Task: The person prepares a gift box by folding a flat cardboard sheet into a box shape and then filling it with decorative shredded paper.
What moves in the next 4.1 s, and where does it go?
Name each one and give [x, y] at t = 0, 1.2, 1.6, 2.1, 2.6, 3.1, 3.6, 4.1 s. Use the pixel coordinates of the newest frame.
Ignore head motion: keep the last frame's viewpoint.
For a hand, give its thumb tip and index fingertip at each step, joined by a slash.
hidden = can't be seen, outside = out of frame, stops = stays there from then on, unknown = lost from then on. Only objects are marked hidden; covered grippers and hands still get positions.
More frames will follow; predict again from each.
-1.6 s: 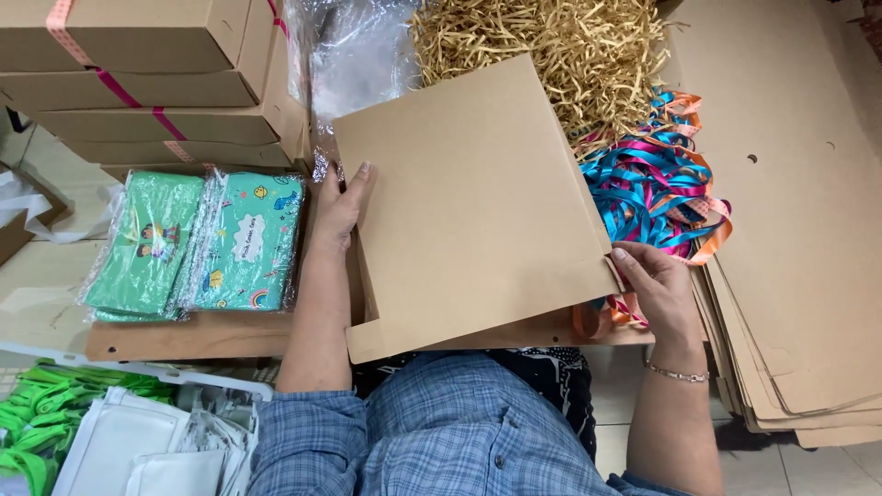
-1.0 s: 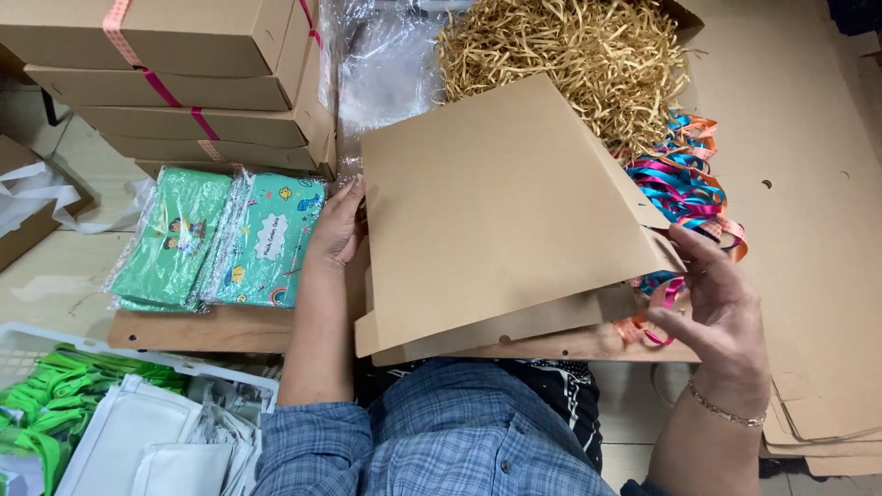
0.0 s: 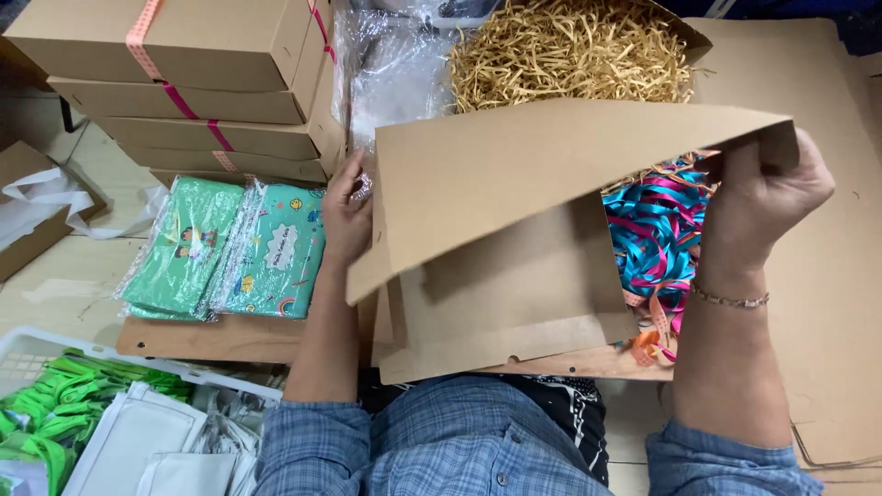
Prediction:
brown cardboard box: [510, 227] [477, 182] [476, 183] [483, 189] [479, 191] [471, 189] [454, 190] [447, 185]
pile of colorful ribbons: [657, 237] [657, 237] [657, 237] [682, 226] [686, 206] [659, 182] stops
left hand: [381, 190]/[365, 148] [361, 107]/[366, 121] [356, 119]/[349, 127] [365, 126]/[341, 131] [353, 150]/[339, 151] [351, 156]/[337, 155] [347, 152]/[324, 153] [360, 182]/[334, 184]
right hand: [739, 117]/[724, 134] [561, 143]/[564, 149] [548, 150]/[561, 145] [643, 265]/[650, 261] [619, 239]/[628, 220] [566, 199]/[577, 207] [542, 205]/[555, 222] [541, 216]/[563, 212]

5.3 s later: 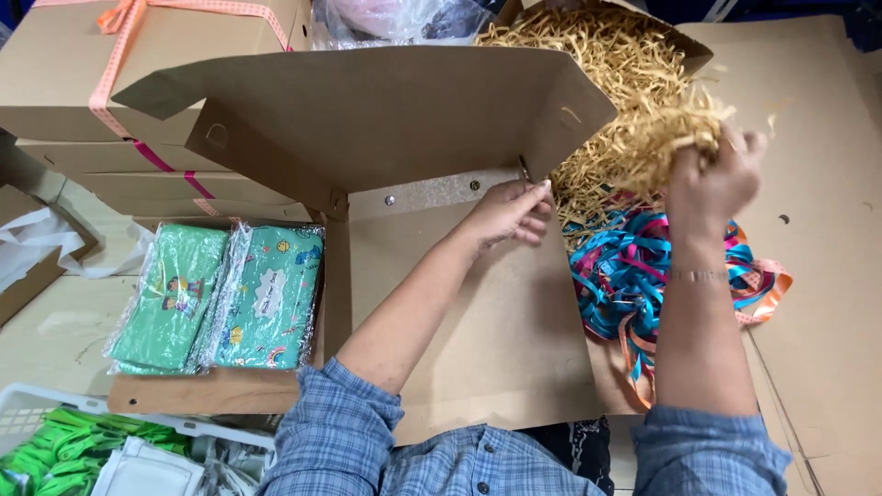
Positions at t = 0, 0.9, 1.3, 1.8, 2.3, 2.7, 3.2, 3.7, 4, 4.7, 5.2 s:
brown cardboard box: [441, 234] [439, 238] [441, 211] stops
bunch of golden shredded paper: [655, 138] [501, 222] [496, 214] [452, 285] [446, 283] [446, 286] [448, 252] [436, 252] [430, 251] [483, 241] [502, 245]
left hand: [550, 184]/[551, 198] [464, 218]/[413, 154] [436, 231]/[426, 163] [409, 298]/[415, 286] [456, 252]/[435, 200] [488, 275]/[492, 236] [448, 231]/[428, 169] [530, 230]/[535, 174] [567, 202]/[564, 131] [564, 215]/[555, 214] [528, 253]/[523, 243]
right hand: [687, 151]/[695, 133] [556, 129]/[571, 123] [543, 108]/[552, 106] [531, 130]/[541, 118] [538, 154]/[562, 127] [602, 169]/[599, 163] [653, 194]/[645, 191] [556, 164]/[573, 142] [626, 133]/[628, 140] [540, 258]/[555, 236] [576, 181]/[580, 180]

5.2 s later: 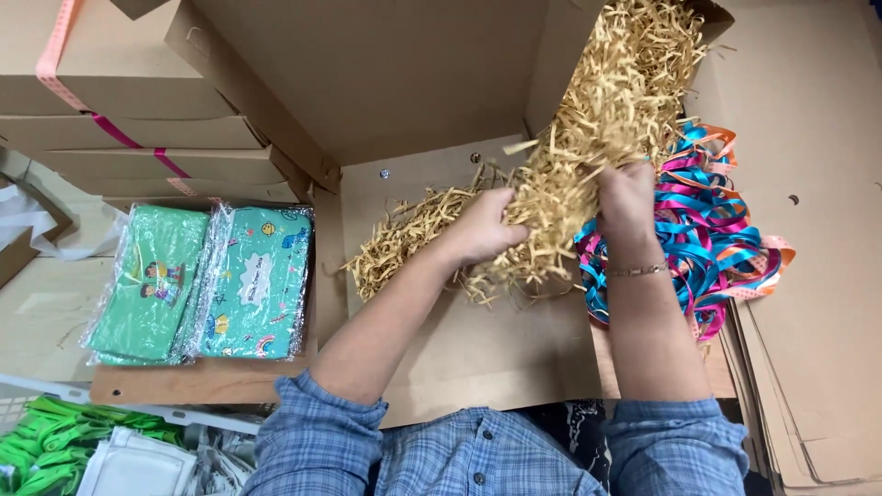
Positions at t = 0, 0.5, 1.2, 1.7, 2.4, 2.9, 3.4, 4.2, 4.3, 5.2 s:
bunch of golden shredded paper: [503, 231] [476, 255] [450, 248] [457, 252] [447, 262] [451, 256] [441, 261] [460, 281] stops
left hand: [530, 240]/[525, 229] [441, 299]/[425, 303] [504, 247]/[525, 217] [469, 315]/[480, 308] [555, 221]/[555, 221] [480, 283]/[509, 276] [506, 327]/[509, 236] [462, 320]/[480, 330] [474, 337]/[500, 294] [408, 262]/[407, 261]
right hand: [582, 161]/[585, 160] [658, 144]/[667, 138] [592, 185]/[595, 207] [635, 144]/[638, 136] [567, 144]/[573, 134] [659, 107]/[662, 88] [563, 152]/[641, 74] [615, 42]/[668, 20] [580, 124]/[590, 86] [510, 278]/[489, 248]

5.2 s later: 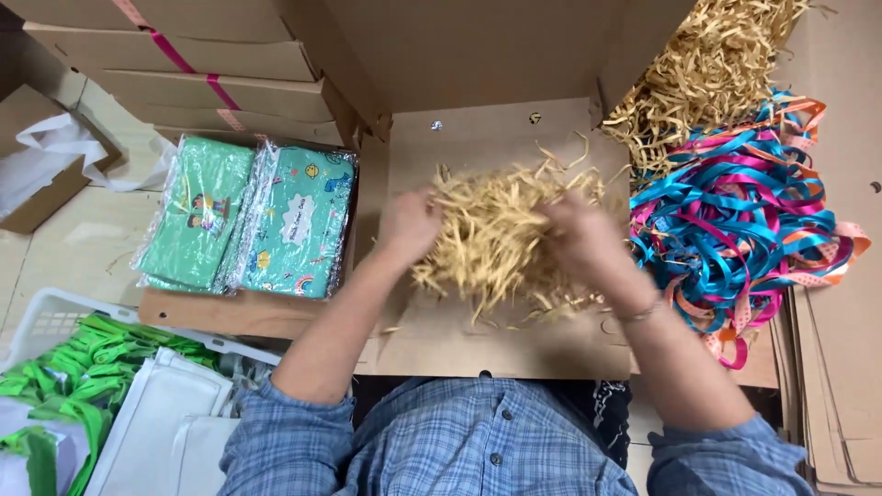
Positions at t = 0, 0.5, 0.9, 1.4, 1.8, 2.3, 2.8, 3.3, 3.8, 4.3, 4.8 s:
bunch of golden shredded paper: [499, 237] [503, 233] [498, 253] [484, 252] [484, 252] [484, 252] [484, 252] [484, 252] [484, 252] [499, 248] [499, 237]
left hand: [447, 216]/[445, 215] [478, 283]/[465, 246] [470, 258]/[482, 209] [597, 200]/[568, 164] [572, 214]/[569, 190] [576, 210]/[559, 146] [576, 188]/[577, 187] [586, 196]/[583, 173] [522, 156]/[508, 131] [507, 276]/[493, 206] [462, 276]/[470, 255]
right hand: [549, 242]/[531, 208] [497, 300]/[493, 251] [616, 249]/[632, 238] [568, 253]/[584, 238] [599, 210]/[615, 171] [686, 110]/[696, 104] [693, 172]/[697, 110] [600, 162]/[669, 100] [654, 145]/[654, 126] [612, 229]/[676, 153] [507, 300]/[500, 244]

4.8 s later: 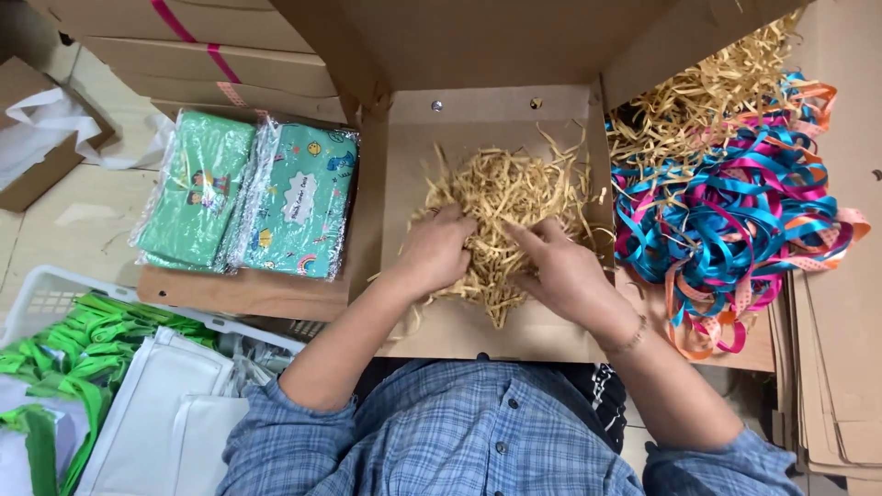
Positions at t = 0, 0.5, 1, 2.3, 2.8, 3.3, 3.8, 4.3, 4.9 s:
bunch of golden shredded paper: [503, 220] [511, 208] [506, 219] [484, 237] [474, 232] [482, 234] [480, 223] stops
left hand: [466, 258]/[474, 238] [450, 198]/[427, 182] [466, 232]/[471, 203] [410, 261]/[422, 203] [441, 290]/[469, 265] [525, 220]/[533, 204] [675, 126]/[655, 119] [685, 124]/[665, 106] [618, 193]/[625, 200]
right hand: [510, 283]/[504, 227] [564, 176]/[601, 131] [529, 235]/[522, 216] [511, 303]/[503, 277] [518, 175]/[511, 159] [685, 120]/[706, 93] [708, 91]/[722, 80] [717, 119]/[697, 140] [680, 98]/[686, 98]

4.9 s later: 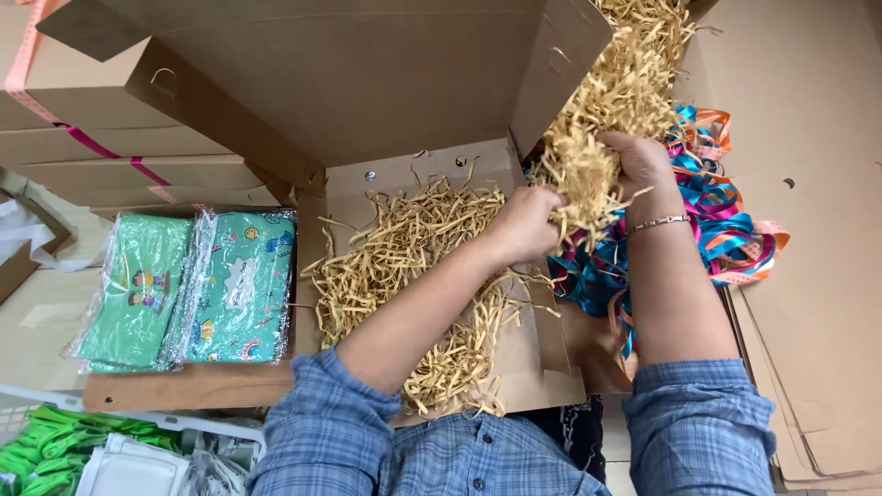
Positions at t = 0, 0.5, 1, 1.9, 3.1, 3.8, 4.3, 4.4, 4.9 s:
bunch of golden shredded paper: [420, 287] [443, 290] [437, 285] [428, 286] [449, 274] [449, 271] [446, 274] [441, 273] [435, 281]
left hand: [546, 237]/[555, 242] [426, 301]/[462, 303] [448, 240]/[451, 223] [430, 275]/[419, 260] [409, 321]/[382, 283] [387, 331]/[385, 293] [405, 291]/[389, 253] [397, 277]/[378, 244] [430, 277]/[411, 226]
right hand: [596, 137]/[603, 135] [654, 129]/[660, 133] [555, 210]/[587, 185] [447, 285]/[461, 230] [500, 327]/[481, 308] [489, 301]/[480, 281] [433, 289]/[424, 256] [424, 287]/[411, 267] [449, 237]/[445, 207]

